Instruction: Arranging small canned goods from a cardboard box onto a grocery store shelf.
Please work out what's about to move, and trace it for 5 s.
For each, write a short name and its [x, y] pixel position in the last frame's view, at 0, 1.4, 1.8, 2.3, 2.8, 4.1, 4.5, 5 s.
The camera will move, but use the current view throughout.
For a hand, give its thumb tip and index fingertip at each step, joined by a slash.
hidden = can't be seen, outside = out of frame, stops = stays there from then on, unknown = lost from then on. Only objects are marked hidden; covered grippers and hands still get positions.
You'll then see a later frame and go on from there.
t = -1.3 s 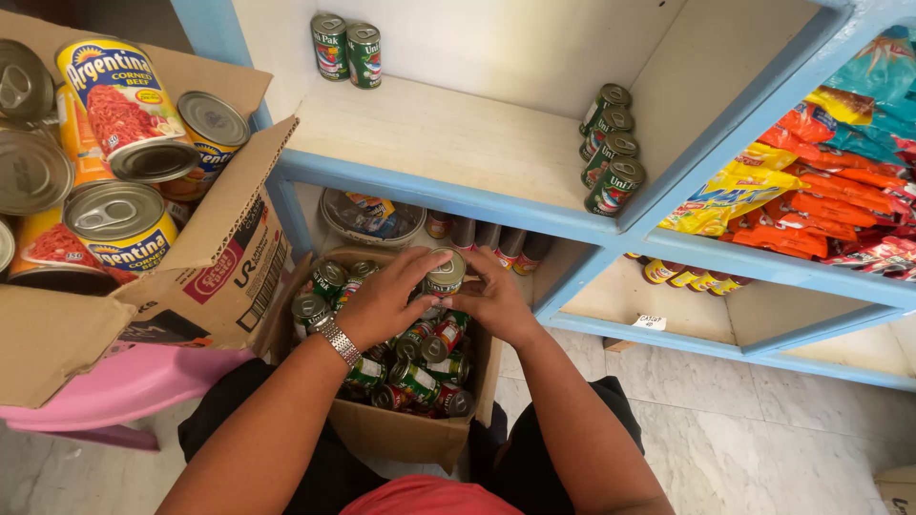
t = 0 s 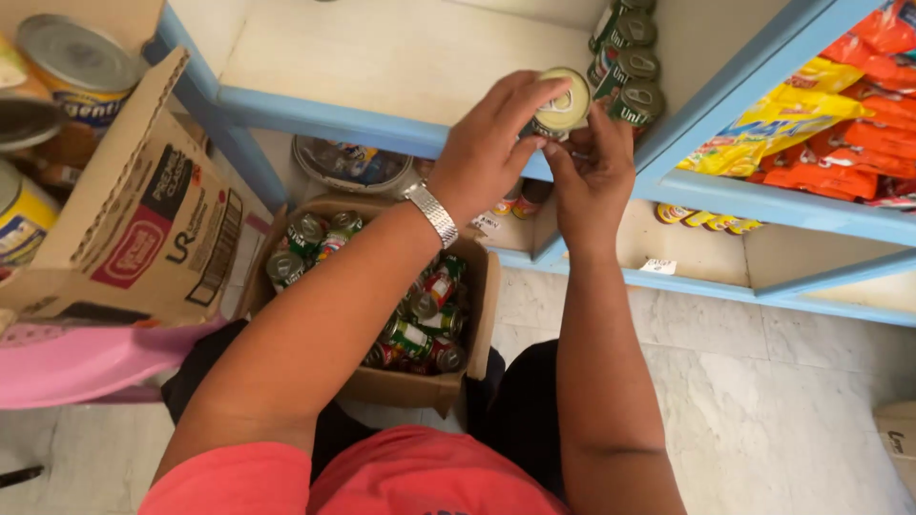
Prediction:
small green Uni-Pak can: [560, 112] [573, 124] [572, 124] [571, 125] [566, 140] stops
left hand: [538, 142]/[563, 79] [551, 151]/[576, 97] [548, 152]/[575, 98] [540, 156]/[571, 98] [537, 165]/[564, 99] [534, 172]/[564, 110] stops
right hand: [552, 147]/[584, 101] [559, 170]/[579, 144] [557, 171]/[574, 144] [554, 168]/[570, 147] stops

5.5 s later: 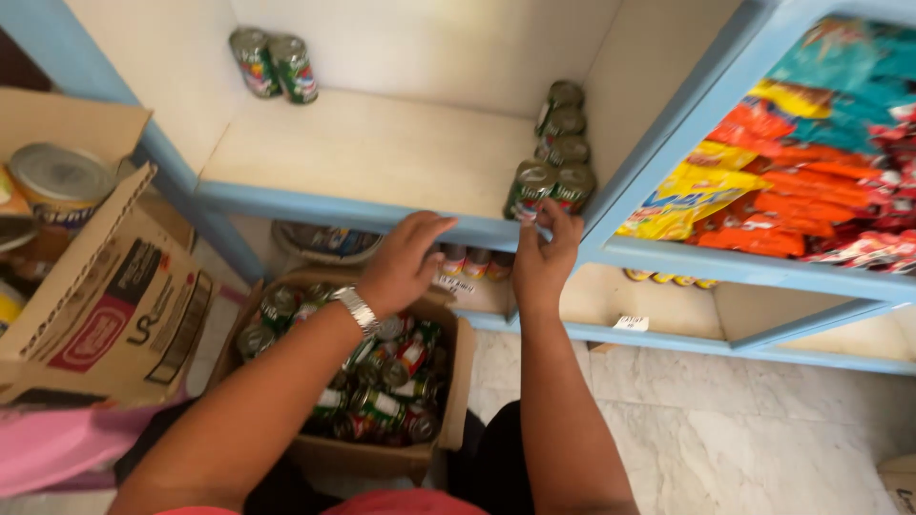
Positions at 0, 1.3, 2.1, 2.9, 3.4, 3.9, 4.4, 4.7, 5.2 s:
small green Uni-Pak can: hidden [320, 391] [371, 277] [418, 259] [527, 236] [518, 236] [519, 236] [521, 233] [519, 218]
left hand: [438, 256]/[451, 219] [342, 291]/[351, 274] [356, 307]/[354, 247] [406, 285]/[404, 222] [504, 260]/[519, 205] [499, 263]/[508, 205] [499, 259]/[508, 205] [501, 257]/[511, 203] [508, 243]/[509, 187]
right hand: [524, 222]/[538, 202] [330, 412]/[319, 369] [384, 290]/[385, 239] [421, 288]/[423, 226] [514, 261]/[529, 212] [510, 261]/[523, 211] [507, 259]/[525, 208] [512, 256]/[530, 205] [509, 252]/[531, 216]

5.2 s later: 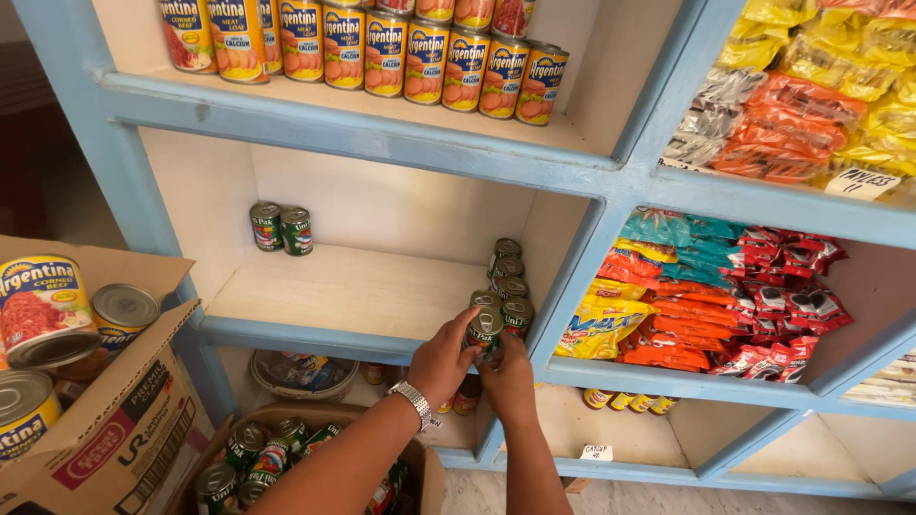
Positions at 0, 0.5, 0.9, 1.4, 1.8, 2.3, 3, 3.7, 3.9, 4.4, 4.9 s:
small green Uni-Pak can: [484, 303] [484, 294] [482, 286] [483, 276] [487, 271] [484, 261] [485, 250] [466, 249] stops
small green Uni-Pak can: [484, 329] [484, 318] [481, 310] [481, 299] [485, 294] [488, 285] [487, 274] [465, 269] stops
small green Uni-Pak can: hidden hidden hidden hidden hidden hidden hidden hidden hidden [325, 424] [304, 403]
left hand: [477, 351]/[474, 305] [477, 336]/[474, 294] [473, 329]/[471, 292] [468, 318]/[472, 284] [471, 310]/[474, 279] [479, 299]/[481, 269] [474, 294]/[481, 257] [429, 333]/[446, 300] [377, 374]/[393, 346] [287, 414]/[297, 391] [285, 404]/[289, 374]
right hand: [480, 361]/[495, 330] [484, 346]/[501, 317] [481, 341]/[498, 314] [478, 334]/[479, 312] [476, 332]/[473, 310] [474, 336]/[479, 301] [469, 341]/[476, 306] [469, 344]/[470, 319] [407, 361]/[403, 349] [311, 458]/[339, 410] [303, 439]/[316, 377]

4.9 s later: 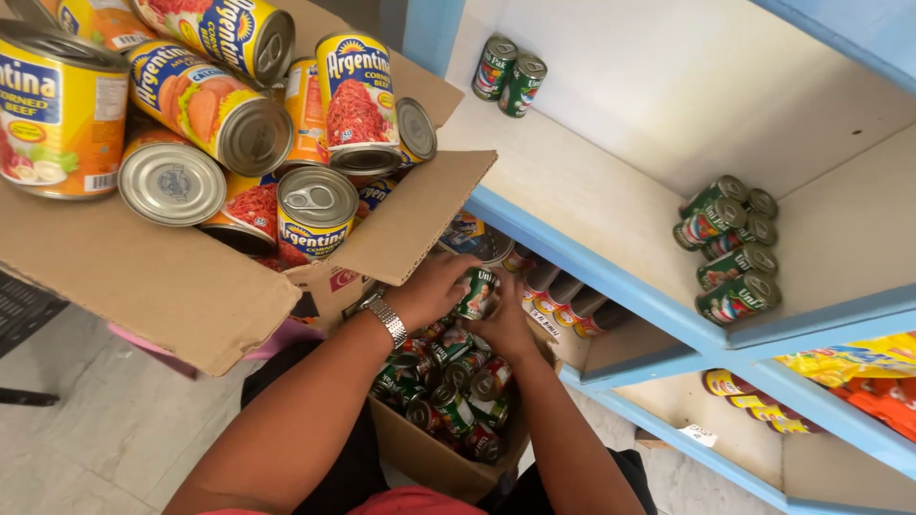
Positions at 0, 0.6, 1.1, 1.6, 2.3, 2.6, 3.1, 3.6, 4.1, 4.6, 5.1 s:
small green Uni-Pak can: [477, 293] [530, 299] [624, 299] [696, 291] [698, 271] [691, 263] [689, 260] [696, 256] [703, 254] [703, 252] [694, 257]
left hand: [466, 289]/[478, 262] [520, 318]/[529, 272] [603, 320]/[631, 280] [670, 309]/[714, 273] [668, 282]/[709, 251] [661, 274]/[694, 243] [660, 269]/[690, 240] [676, 267]/[693, 235] [683, 273]/[700, 235] [684, 275]/[705, 242] [543, 300]/[574, 286]
right hand: [461, 324]/[487, 270] [536, 322]/[548, 285] [615, 326]/[633, 290] [668, 312]/[690, 296] [662, 300]/[696, 279] [655, 294]/[685, 276] [659, 289]/[683, 272] [686, 271]/[682, 264] [686, 268]/[683, 265] [681, 266]/[678, 262] [674, 287]/[667, 274]

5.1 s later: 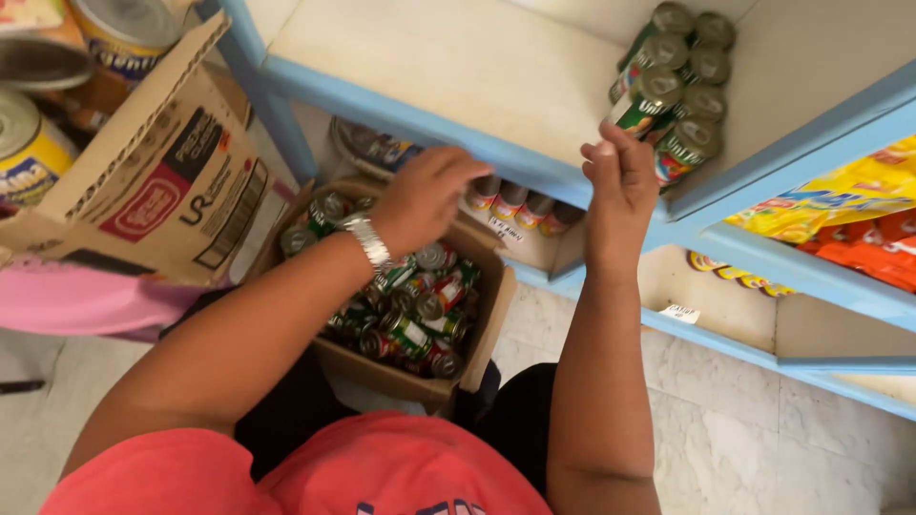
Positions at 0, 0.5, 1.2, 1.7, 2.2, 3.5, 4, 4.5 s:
small green Uni-Pak can: hidden hidden [380, 277] [439, 218] [443, 218] [495, 193] [613, 167] [616, 153]
left hand: [455, 192]/[484, 168] [399, 219]/[415, 211] [389, 209]/[400, 199] [411, 231]/[427, 193] [422, 235]/[428, 191] [477, 226]/[492, 161] [570, 186]/[619, 138] [591, 176]/[625, 127]
right hand: [607, 146]/[603, 132] [388, 339]/[401, 302] [376, 310]/[387, 270] [466, 202]/[456, 192] [475, 194]/[455, 194] [478, 217]/[506, 170] [577, 181]/[631, 146] [590, 195]/[620, 170]

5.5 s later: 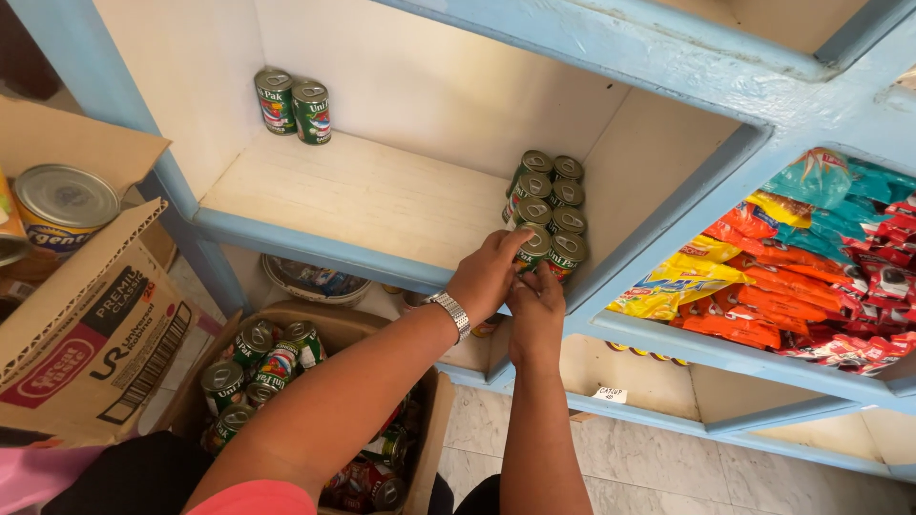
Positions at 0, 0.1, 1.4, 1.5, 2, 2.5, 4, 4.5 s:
small green Uni-Pak can: [528, 248] [529, 248] [479, 263] stops
left hand: [510, 269]/[527, 233] [509, 269]/[528, 232] [341, 363]/[363, 342] [327, 342]/[339, 321] [279, 332]/[287, 311] [287, 319]/[292, 298] [338, 363]/[325, 304] [336, 365]/[321, 305]

